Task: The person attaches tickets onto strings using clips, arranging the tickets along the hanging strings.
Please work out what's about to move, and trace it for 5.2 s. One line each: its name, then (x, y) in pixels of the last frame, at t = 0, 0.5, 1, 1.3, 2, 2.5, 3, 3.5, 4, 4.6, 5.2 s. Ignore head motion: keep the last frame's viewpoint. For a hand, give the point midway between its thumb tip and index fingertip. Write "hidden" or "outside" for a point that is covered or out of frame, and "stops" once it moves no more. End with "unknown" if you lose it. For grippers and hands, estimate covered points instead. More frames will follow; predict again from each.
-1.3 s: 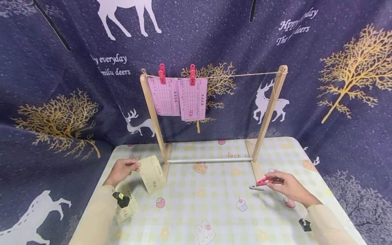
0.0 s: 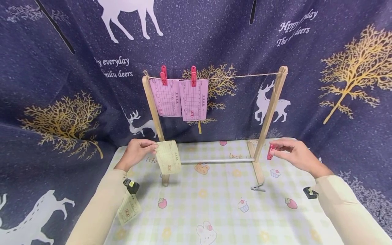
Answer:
yellow ticket: (168, 157) (175, 148) (185, 138) (191, 133) (202, 120) (210, 114) (218, 109) (224, 101) stops
red clip: (271, 152) (271, 138) (268, 119) (265, 111) (259, 92) (254, 81) (248, 74) (238, 67) (232, 67) (228, 72) (227, 74)
left hand: (156, 145) (163, 136) (172, 126) (178, 120) (191, 105) (200, 98) (207, 91) (214, 85) (215, 81) stops
right hand: (271, 149) (272, 135) (269, 115) (266, 107) (261, 87) (256, 77) (249, 68) (239, 62) (232, 60) (228, 64) (227, 68)

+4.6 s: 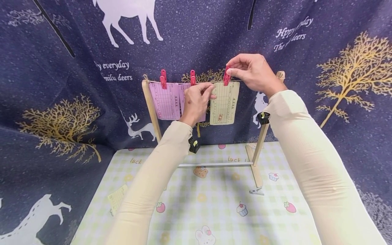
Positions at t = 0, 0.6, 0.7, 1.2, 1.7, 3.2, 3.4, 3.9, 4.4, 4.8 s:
left hand: (214, 85) (213, 84) (213, 84) (213, 85) (211, 88) (177, 134) (171, 142) (161, 161) (151, 171) (143, 177)
right hand: (227, 69) (225, 72) (225, 73) (225, 74) (228, 74) (250, 141) (253, 151) (258, 164) (261, 173) (263, 180)

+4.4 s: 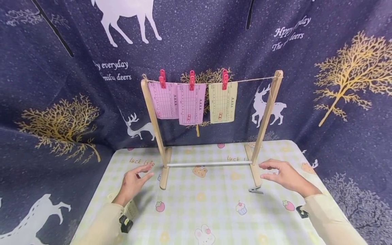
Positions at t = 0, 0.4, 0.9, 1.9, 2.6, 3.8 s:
yellow ticket: (130, 211) (130, 211) (130, 211) (125, 206) (125, 206) (131, 203)
left hand: (151, 170) (142, 177) (126, 185) (110, 194) (110, 198) (112, 194)
right hand: (260, 172) (262, 178) (264, 184) (263, 190) (261, 193) (261, 193)

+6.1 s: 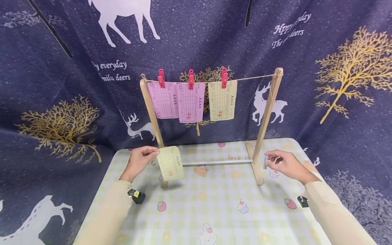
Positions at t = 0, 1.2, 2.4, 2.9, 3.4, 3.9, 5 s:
yellow ticket: (170, 163) (185, 142) (222, 123) (239, 116) (250, 108) (255, 101) (253, 99)
gray clip: (266, 162) (267, 127) (270, 85) (269, 76) (266, 70) (264, 69) (259, 74)
left hand: (157, 151) (174, 129) (210, 107) (228, 98) (240, 91) (245, 84) (245, 82)
right hand: (266, 160) (267, 125) (275, 84) (274, 72) (269, 66) (268, 62) (260, 70)

